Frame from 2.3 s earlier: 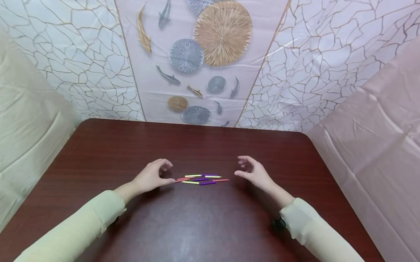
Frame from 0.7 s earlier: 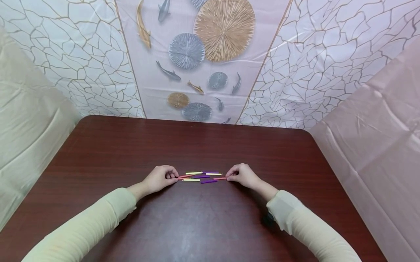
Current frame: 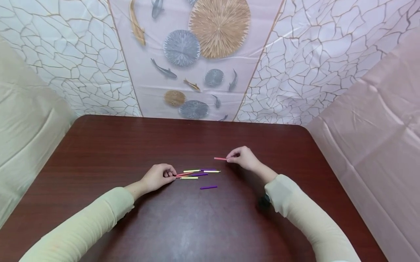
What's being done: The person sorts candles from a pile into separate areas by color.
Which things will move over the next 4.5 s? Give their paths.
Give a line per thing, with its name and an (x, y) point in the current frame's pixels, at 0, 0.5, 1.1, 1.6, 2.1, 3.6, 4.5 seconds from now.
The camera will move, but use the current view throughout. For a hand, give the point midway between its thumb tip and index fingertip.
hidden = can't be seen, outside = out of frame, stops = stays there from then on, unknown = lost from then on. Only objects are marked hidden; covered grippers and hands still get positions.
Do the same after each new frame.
red candle: (221, 159) (219, 146) (218, 150) stops
red candle: (182, 175) (182, 175) (182, 175) (182, 175) (182, 175) (182, 174) (187, 162)
right hand: (230, 159) (228, 147) (227, 150) (230, 148) (228, 165) (220, 192) (219, 192)

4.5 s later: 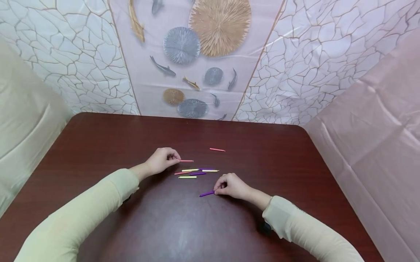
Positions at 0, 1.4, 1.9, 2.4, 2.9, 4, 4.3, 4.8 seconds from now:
red candle: (186, 161) (214, 148) (214, 152) (210, 151) stops
left hand: (184, 160) (213, 149) (213, 152) (204, 152) (189, 162) (183, 173) stops

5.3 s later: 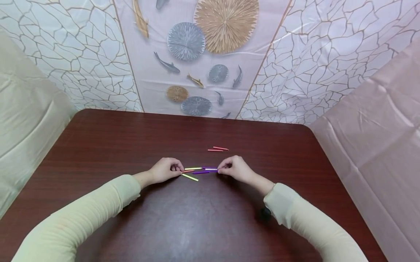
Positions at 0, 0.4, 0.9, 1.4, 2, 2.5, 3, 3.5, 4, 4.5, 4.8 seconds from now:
red candle: (188, 171) (188, 171) (189, 171) (189, 172) (188, 171) (189, 170) (188, 171) (189, 170) (188, 171) (189, 168) (193, 158)
purple candle: (211, 170) (205, 150) (195, 140) (190, 147) stops
left hand: (187, 172) (187, 172) (187, 172) (187, 172) (187, 172) (187, 171) (187, 171) (187, 172) (186, 172) (186, 168) (191, 158)
right hand: (222, 170) (216, 151) (206, 141) (201, 146) (202, 143) (214, 155) (221, 169) (222, 171) (225, 173) stops

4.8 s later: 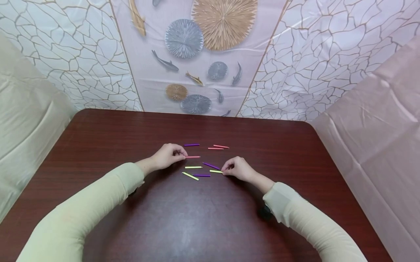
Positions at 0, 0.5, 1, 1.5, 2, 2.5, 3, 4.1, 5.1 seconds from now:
red candle: (193, 156) (208, 145) (215, 149) stops
left hand: (191, 157) (207, 144) (214, 149) (215, 151) (212, 148) (196, 158) (191, 167) stops

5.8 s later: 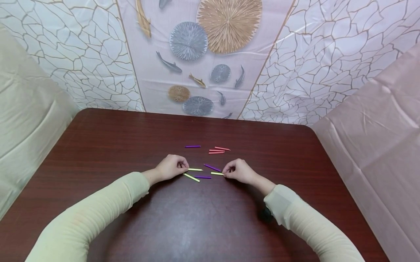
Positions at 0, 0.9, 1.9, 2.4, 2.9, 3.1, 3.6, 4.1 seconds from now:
yellow candle: (218, 173) (218, 174) (237, 150) stops
right hand: (228, 174) (229, 174) (246, 153) (247, 153) (247, 150) (243, 147) (222, 165) (220, 171)

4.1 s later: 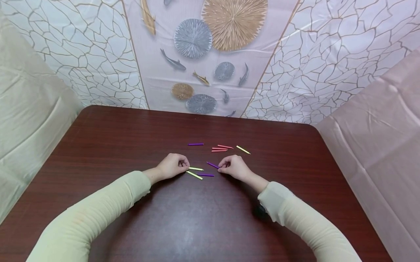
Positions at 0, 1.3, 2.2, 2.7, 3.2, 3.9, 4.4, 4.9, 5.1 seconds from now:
purple candle: (214, 165) (204, 150) (194, 147) (194, 148) (196, 148) (196, 148) (196, 148) hidden hidden
yellow candle: (196, 169) (196, 169) (195, 169) (195, 169) (196, 169) (196, 169) (198, 164) (217, 153) (224, 150)
purple candle: (206, 175) (206, 175) (206, 175) (206, 175) (206, 175) (205, 175) (207, 179) (210, 182) (211, 184)
left hand: (193, 168) (193, 168) (192, 168) (192, 168) (192, 168) (192, 167) (196, 162) (215, 151) (222, 148)
right hand: (223, 169) (214, 152) (204, 147) (204, 147) (213, 160) (215, 175) (217, 179) (221, 183) (222, 184)

